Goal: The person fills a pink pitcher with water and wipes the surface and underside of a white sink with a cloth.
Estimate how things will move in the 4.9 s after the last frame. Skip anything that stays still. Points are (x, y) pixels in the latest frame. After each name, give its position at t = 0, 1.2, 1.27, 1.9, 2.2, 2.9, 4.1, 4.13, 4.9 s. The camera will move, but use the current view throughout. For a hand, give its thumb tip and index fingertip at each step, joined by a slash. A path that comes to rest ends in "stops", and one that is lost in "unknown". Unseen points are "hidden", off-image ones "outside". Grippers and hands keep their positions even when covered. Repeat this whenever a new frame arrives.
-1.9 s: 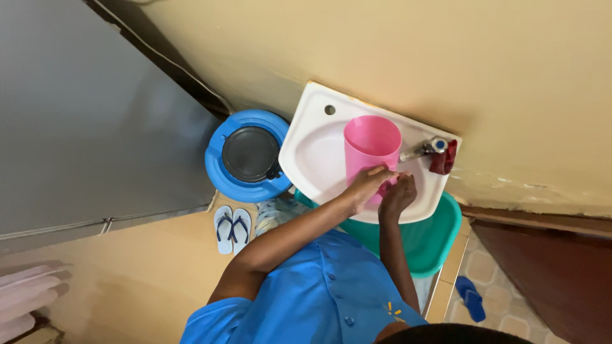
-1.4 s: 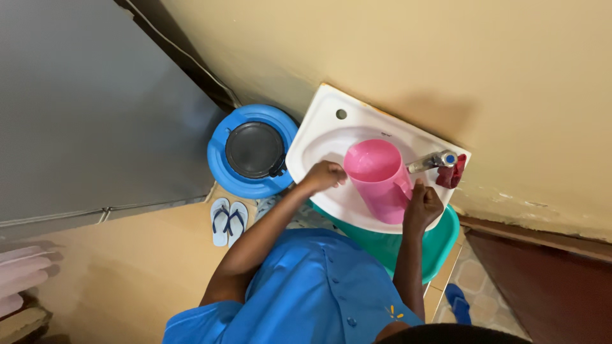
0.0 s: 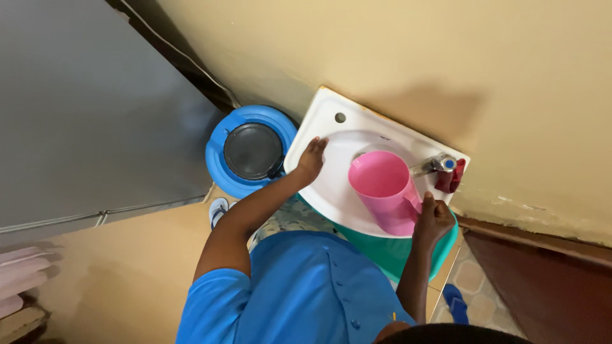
pink plastic pitcher: (386, 191) (442, 198) (441, 200) (416, 218) (413, 224) (398, 206) (442, 203) (445, 205) (468, 210)
left hand: (320, 158)/(324, 144) (408, 144)/(405, 146) (405, 150)/(404, 150) (367, 182)/(369, 185) (359, 184)/(360, 187) (350, 166)/(350, 169) (365, 163)/(362, 166) (368, 164)/(366, 167) (394, 163)/(394, 164)
right hand: (429, 194)/(425, 214) (498, 215)/(491, 227) (499, 218)/(488, 234) (467, 223)/(463, 230) (452, 227)/(452, 240) (442, 209)/(438, 230) (501, 210)/(481, 228) (503, 211)/(483, 230) (528, 216)/(505, 235)

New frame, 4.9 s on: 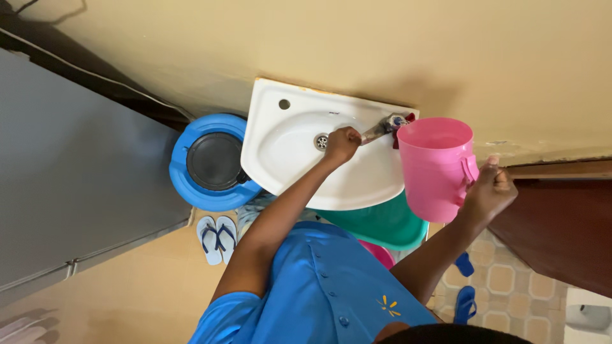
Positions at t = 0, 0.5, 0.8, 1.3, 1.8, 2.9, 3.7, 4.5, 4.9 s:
pink plastic pitcher: (436, 167) (416, 182) (409, 180) (408, 188) (397, 176) (364, 149) (347, 140) (348, 149) (344, 149)
left hand: (358, 137)/(359, 137) (348, 140)/(348, 142) (348, 140)/(351, 144) (345, 141)/(342, 152) (368, 163)/(362, 165) (369, 170)/(366, 173) (344, 145)/(330, 156) (338, 146)/(325, 151) (335, 148)/(320, 151)
right hand: (494, 156)/(476, 181) (464, 168)/(456, 187) (455, 170)/(450, 193) (456, 181)/(448, 200) (423, 185)/(431, 184) (369, 183)/(371, 176) (381, 135)/(389, 126) (321, 178)/(318, 174) (336, 184)/(334, 180)

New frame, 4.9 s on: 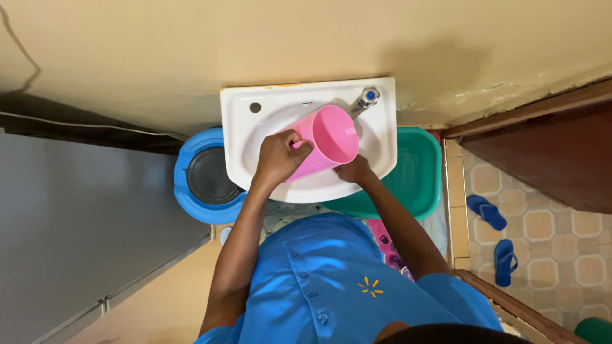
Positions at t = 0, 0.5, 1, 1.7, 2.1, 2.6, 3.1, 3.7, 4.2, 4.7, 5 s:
pink plastic pitcher: (320, 142) (315, 153) (299, 158) (310, 154) (292, 128) (298, 129) (308, 128) (322, 127) (318, 118) (325, 116) (324, 118)
dark red cloth: hidden hidden hidden hidden hidden (306, 169) (341, 155) stops
left hand: (310, 144)/(296, 150) (316, 152)/(299, 157) (325, 157)/(309, 160) (312, 153)/(296, 160) (282, 134)/(274, 144) (280, 131)/(274, 142) (297, 128)/(287, 137) (338, 117)/(316, 125) (354, 99)/(337, 104) (333, 100)/(311, 114) (321, 109)/(306, 122)
right hand: (337, 171)/(334, 168) (337, 161)/(343, 151) (337, 158)/(341, 153) (324, 150)/(324, 145) (311, 168)/(307, 168) (316, 176)/(309, 174) (349, 134)/(353, 119) (366, 95)/(360, 98) (363, 90)/(361, 98) (371, 85)/(372, 90) (374, 82)/(369, 81)

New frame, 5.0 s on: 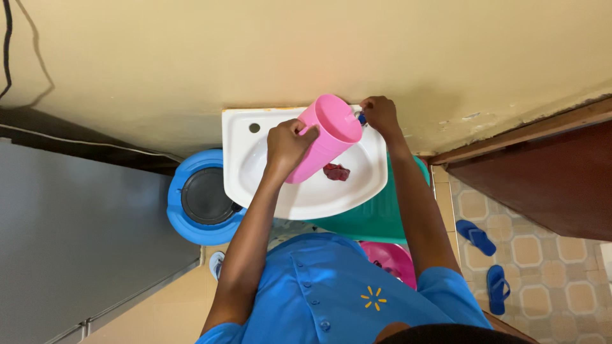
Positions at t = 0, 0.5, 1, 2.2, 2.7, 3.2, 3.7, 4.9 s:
pink plastic pitcher: (320, 137) (312, 143) (309, 146) (313, 126) (317, 126) (321, 124) (326, 120) (294, 142)
left hand: (317, 128)/(304, 141) (312, 135)/(298, 146) (311, 138)/(295, 148) (349, 108)/(331, 115) (344, 106)/(326, 111) (361, 108)/(341, 111) (338, 99)/(320, 112) (296, 137)/(281, 153)
right hand: (366, 106)/(362, 106) (374, 135)/(370, 120) (356, 168)/(362, 156) (358, 109)/(352, 116) (376, 103)/(375, 109) (365, 106)/(357, 109) (368, 96)/(362, 104) (355, 144)/(351, 144)

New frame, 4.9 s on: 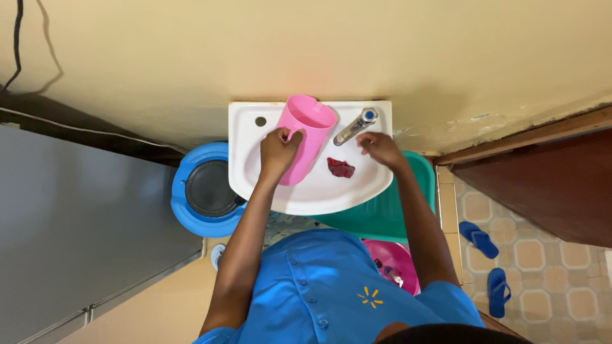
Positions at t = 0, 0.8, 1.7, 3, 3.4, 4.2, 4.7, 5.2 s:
pink plastic pitcher: (301, 137) (287, 139) (303, 137) (412, 275) (382, 244) (408, 184) (399, 165) (392, 160)
left hand: (303, 132)/(288, 147) (293, 149)/(289, 160) (295, 168)/(297, 166) (321, 207)/(314, 189) (260, 172)/(246, 162) (96, 214)/(82, 194) (63, 225)/(47, 210) (136, 178)/(123, 160)
right hand: (362, 141)/(358, 141) (323, 170)/(321, 153) (314, 167)/(316, 161) (400, 291)/(411, 288) (366, 257)/(369, 255) (381, 197)/(378, 200) (387, 181)/(384, 180) (356, 179)/(361, 168)

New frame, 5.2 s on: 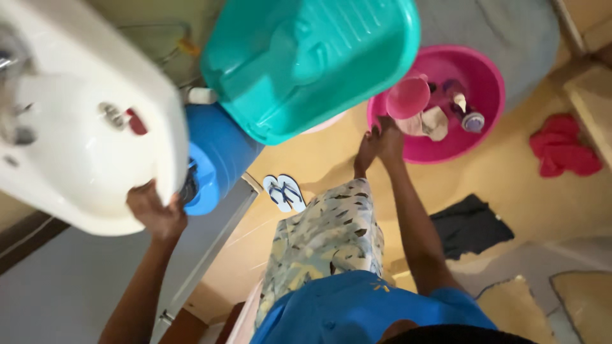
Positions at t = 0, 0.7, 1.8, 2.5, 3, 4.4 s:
dark red cloth: (136, 121) (244, 97) (334, 131) (307, 124) (281, 129) (331, 116)
left hand: (176, 194)/(157, 182) (271, 153)/(252, 146) (355, 167)/(340, 156) (309, 152)/(303, 144) (304, 149)/(301, 144) (302, 148)/(299, 146)
right hand: (375, 128)/(378, 116) (249, 114)/(241, 96) (347, 145)/(339, 138) (315, 132)/(308, 128) (290, 130)/(278, 123) (339, 121)/(331, 113)

